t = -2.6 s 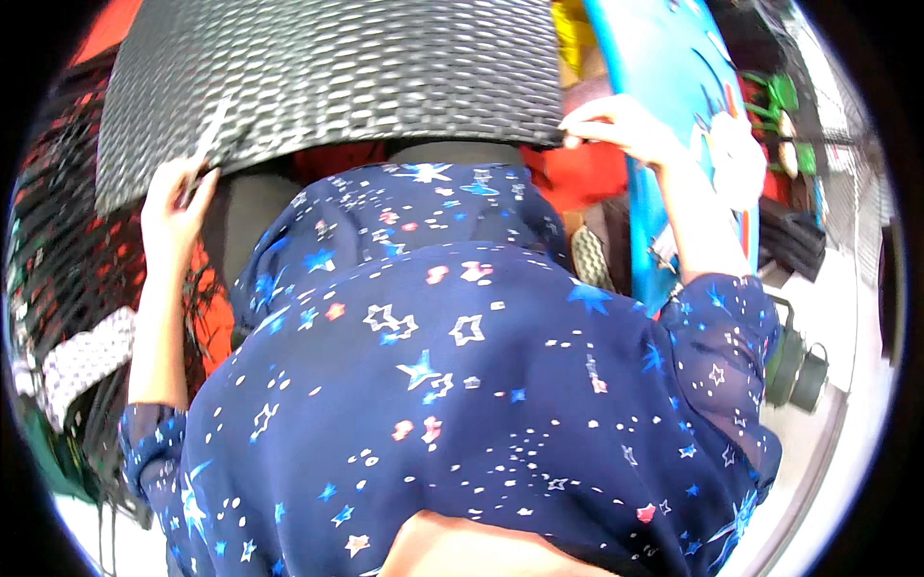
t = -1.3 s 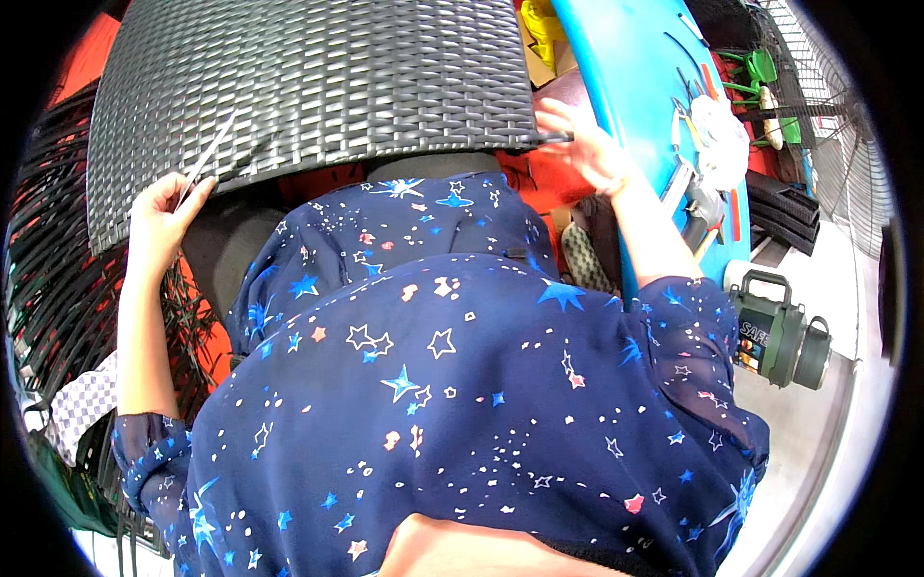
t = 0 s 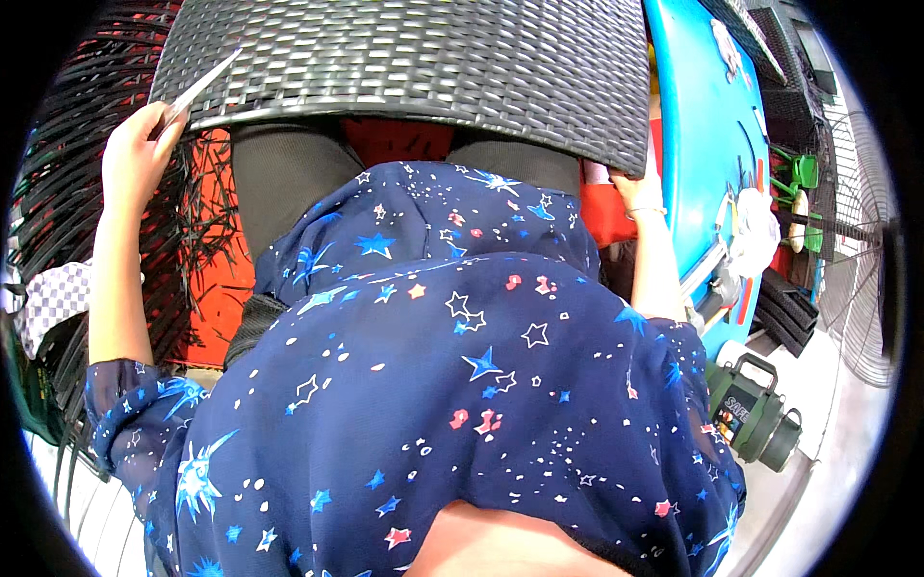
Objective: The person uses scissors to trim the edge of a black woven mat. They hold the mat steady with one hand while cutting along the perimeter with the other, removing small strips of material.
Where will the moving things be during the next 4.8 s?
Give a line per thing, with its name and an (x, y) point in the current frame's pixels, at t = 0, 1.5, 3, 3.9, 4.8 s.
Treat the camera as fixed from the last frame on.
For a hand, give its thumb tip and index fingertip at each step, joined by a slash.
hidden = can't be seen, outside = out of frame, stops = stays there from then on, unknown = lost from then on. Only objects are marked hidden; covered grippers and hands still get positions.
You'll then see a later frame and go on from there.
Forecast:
black woven rattan mat: (411, 61) (355, 58) stops
pointed metal blade tool: (195, 91) (416, 145) (308, 133) (307, 122) (353, 125)
long black rattan strip: hidden (510, 54) (545, 50) (547, 66) (556, 79)
left hand: (178, 117)/(163, 122) (370, 177)/(357, 178) (297, 148)/(279, 137) (293, 138)/(275, 127) (339, 139)/(325, 127)
right hand: (604, 167)/(619, 150) (438, 163)/(433, 160) (469, 147)/(473, 148) (485, 148)/(481, 155) (460, 123)/(465, 137)

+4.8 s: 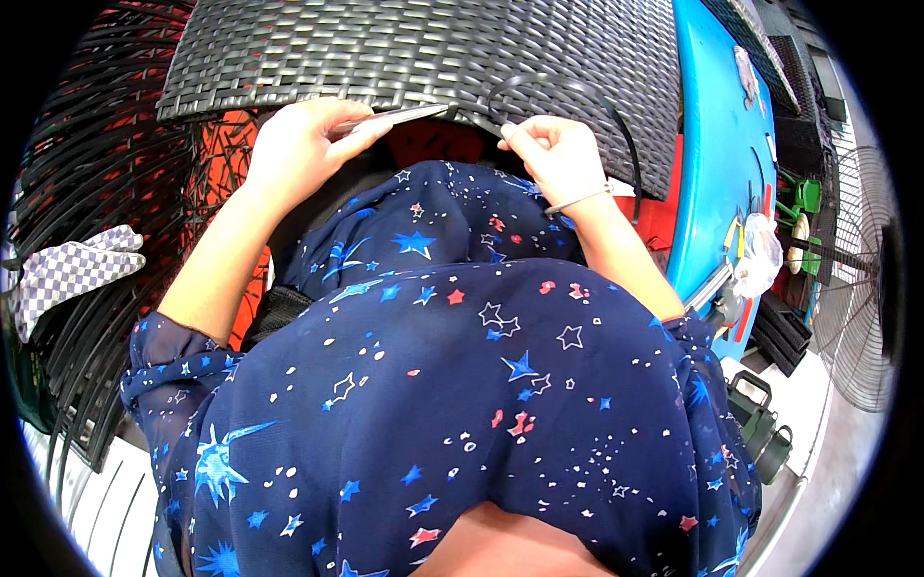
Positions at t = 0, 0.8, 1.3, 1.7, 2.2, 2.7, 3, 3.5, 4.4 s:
pointed metal blade tool: (390, 118) (370, 100) (438, 77) (369, 35) (431, 60) (403, 121) (412, 115) (414, 118) (406, 120)
long black rattan strip: (599, 98) (618, 69) (600, 52) (577, 57) (588, 69) (575, 59) (581, 78) (595, 82) (599, 79)
left hand: (375, 131)/(360, 117) (357, 123)/(333, 122) (412, 106)/(394, 110) (355, 79)/(341, 87) (408, 95)/(387, 103) (382, 128)/(372, 109) (396, 124)/(379, 106) (406, 127)/(394, 109) (402, 129)/(392, 110)
right hand: (501, 130)/(502, 144) (453, 118)/(470, 121) (471, 130)/(485, 128) (484, 142)/(495, 137) (490, 166)/(500, 155) (581, 180)/(585, 188) (566, 171)/(561, 175) (530, 172)/(527, 195) (503, 143)/(503, 155)

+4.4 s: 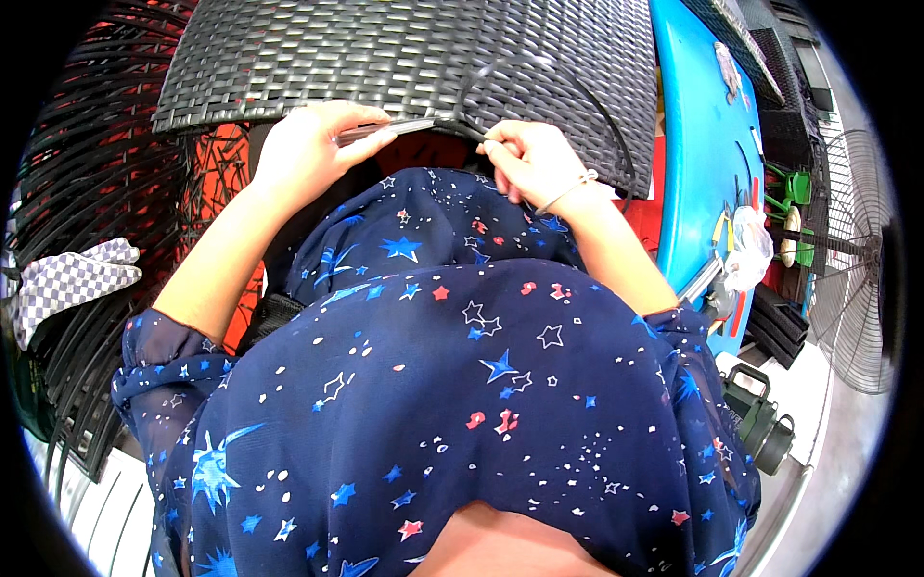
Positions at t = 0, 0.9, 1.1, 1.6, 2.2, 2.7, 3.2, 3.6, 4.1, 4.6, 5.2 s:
pointed metal blade tool: (390, 130) (400, 129) (397, 130) (393, 128) (414, 87) (451, 101) (386, 69) (345, 121) (351, 126) (351, 118) (356, 126)
long black rattan strip: (575, 81) (563, 94) (567, 62) (578, 52) (571, 56) (570, 68) (560, 61) (547, 51) (551, 55) (552, 55) (553, 62)
left hand: (386, 139)/(377, 121) (388, 139)/(381, 121) (385, 139)/(378, 121) (375, 142)/(364, 120) (409, 119)/(390, 103) (429, 124)/(408, 122) (358, 108)/(340, 113) (325, 127)/(295, 121) (330, 134)/(313, 148) (332, 119)/(301, 120) (330, 129)/(314, 139)
right hand: (484, 148)/(485, 161) (476, 143)/(482, 170) (473, 141)/(492, 159) (485, 134)/(494, 135) (477, 138)/(487, 133) (477, 133)/(484, 129) (423, 118)/(424, 123) (442, 126)/(455, 139) (440, 126)/(446, 143) (439, 128)/(447, 146) (429, 125)/(438, 139)

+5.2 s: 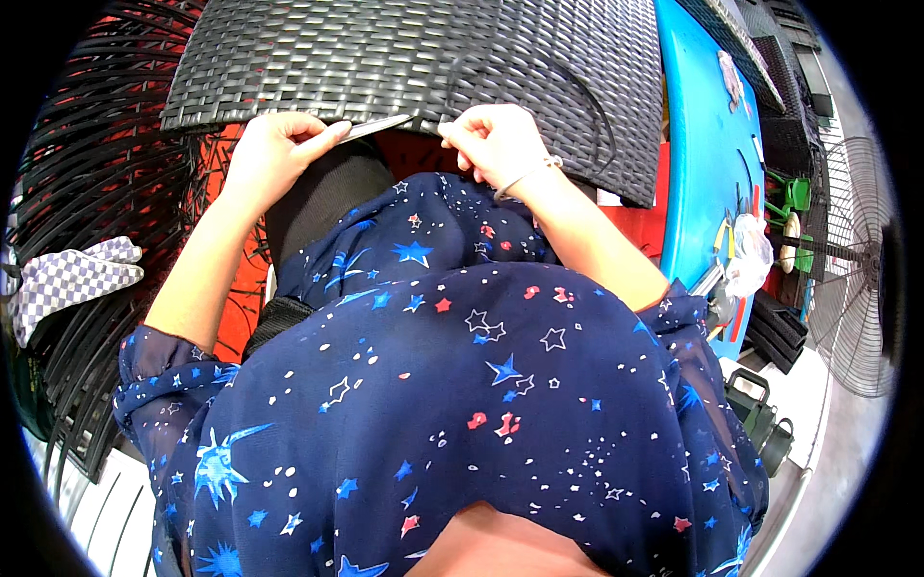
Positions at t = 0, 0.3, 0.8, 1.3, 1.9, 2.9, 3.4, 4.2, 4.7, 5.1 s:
pointed metal blade tool: (368, 128) (366, 128) (404, 103) (429, 98) (377, 85) (301, 121) (320, 126) (324, 125) stops
long black rattan strip: (566, 72) (567, 74) (557, 72) (553, 63) (546, 58) (543, 52) (547, 51) (552, 62) (549, 61) (561, 53)
left hand: (343, 131)/(325, 140) (341, 130)/(319, 143) (390, 132)/(365, 132) (406, 125)/(384, 127) (342, 122)/(320, 132) (303, 130)/(264, 126) (308, 136)/(288, 146) stops
right hand: (442, 130)/(450, 144) (423, 125)/(437, 123) (416, 125)/(433, 126) (426, 123)/(442, 121) (377, 113)/(373, 104) (406, 125)/(412, 143) (392, 117)/(402, 140) (373, 108)/(385, 125) (382, 109)/(385, 132) (379, 112)/(391, 112)

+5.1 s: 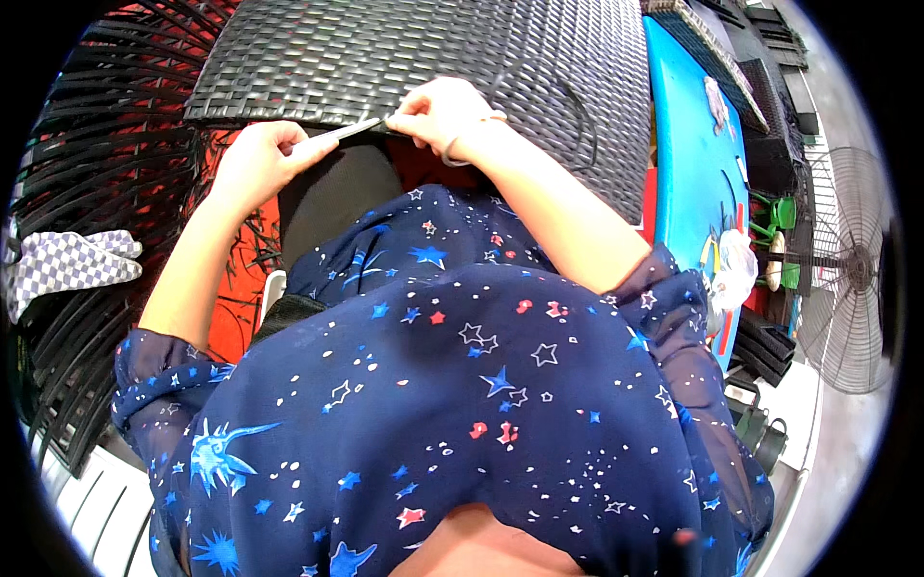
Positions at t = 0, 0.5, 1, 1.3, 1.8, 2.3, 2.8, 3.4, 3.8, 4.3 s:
pointed metal blade tool: (342, 133) (328, 112) (387, 84) (316, 64) (290, 133) (303, 126) (310, 129) (309, 128) (310, 129) (289, 130)
long black rattan strip: (560, 81) (558, 87) (559, 85) (553, 87) (527, 72) (528, 69) (531, 68) (532, 70) (530, 75) (552, 98)
left hand: (325, 146)/(298, 156) (315, 131)/(301, 160) (362, 117)/(347, 125) (323, 98)/(316, 105) (274, 139)/(249, 140) (287, 133)/(264, 140) (292, 136)/(276, 150) (293, 134)/(278, 148) (293, 135)/(279, 149) (276, 144)/(255, 172)
right hand: (391, 128)/(402, 129) (393, 125)/(399, 121) (384, 131)/(390, 120) (342, 110)/(340, 110) (368, 125)/(378, 145) (358, 126)/(374, 141) (352, 124)/(371, 138) (383, 124)/(395, 125) (376, 125)/(384, 129) (354, 119)/(366, 113)

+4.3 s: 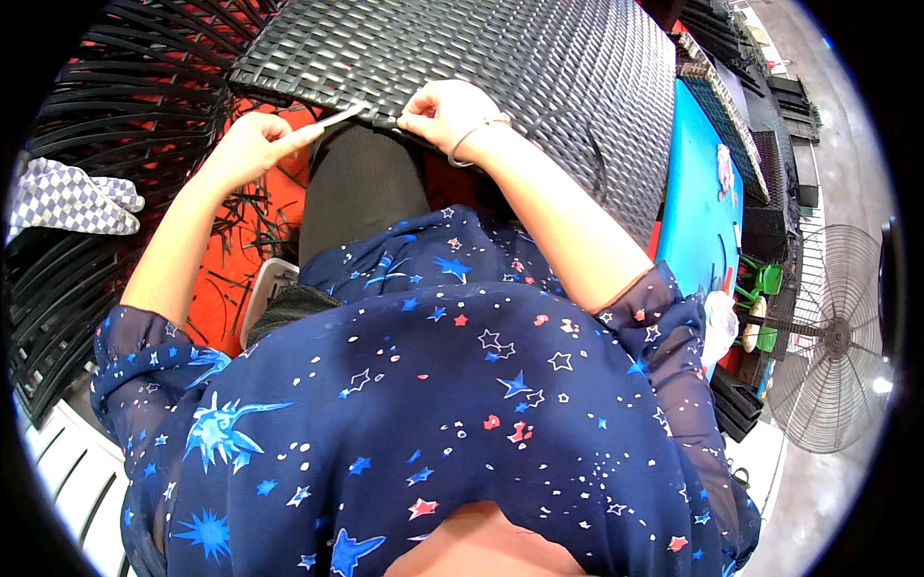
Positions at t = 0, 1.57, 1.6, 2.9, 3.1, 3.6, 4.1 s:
black woven rattan mat: (479, 66) (488, 100) (489, 101) (490, 115) (490, 115) (490, 115) (500, 125)
pointed metal blade tool: (332, 120) (59, 110) (65, 101) (222, 130) (235, 141) (250, 131) (222, 118)
long black rattan strip: (585, 144) (163, 83) (167, 74) (273, 112) (272, 126) (280, 116) (271, 112)
left hand: (317, 130)/(288, 153) (95, 88)/(99, 98) (97, 85)/(101, 95) (242, 127)/(250, 141) (254, 147)/(262, 161) (243, 128)/(269, 122) (242, 108)/(248, 121)
right hand: (398, 124)/(409, 121) (452, 167)/(446, 118) (456, 176)/(451, 123) (540, 201)/(538, 205) (534, 173)/(536, 189) (649, 260)/(638, 266) (627, 232)/(612, 233)

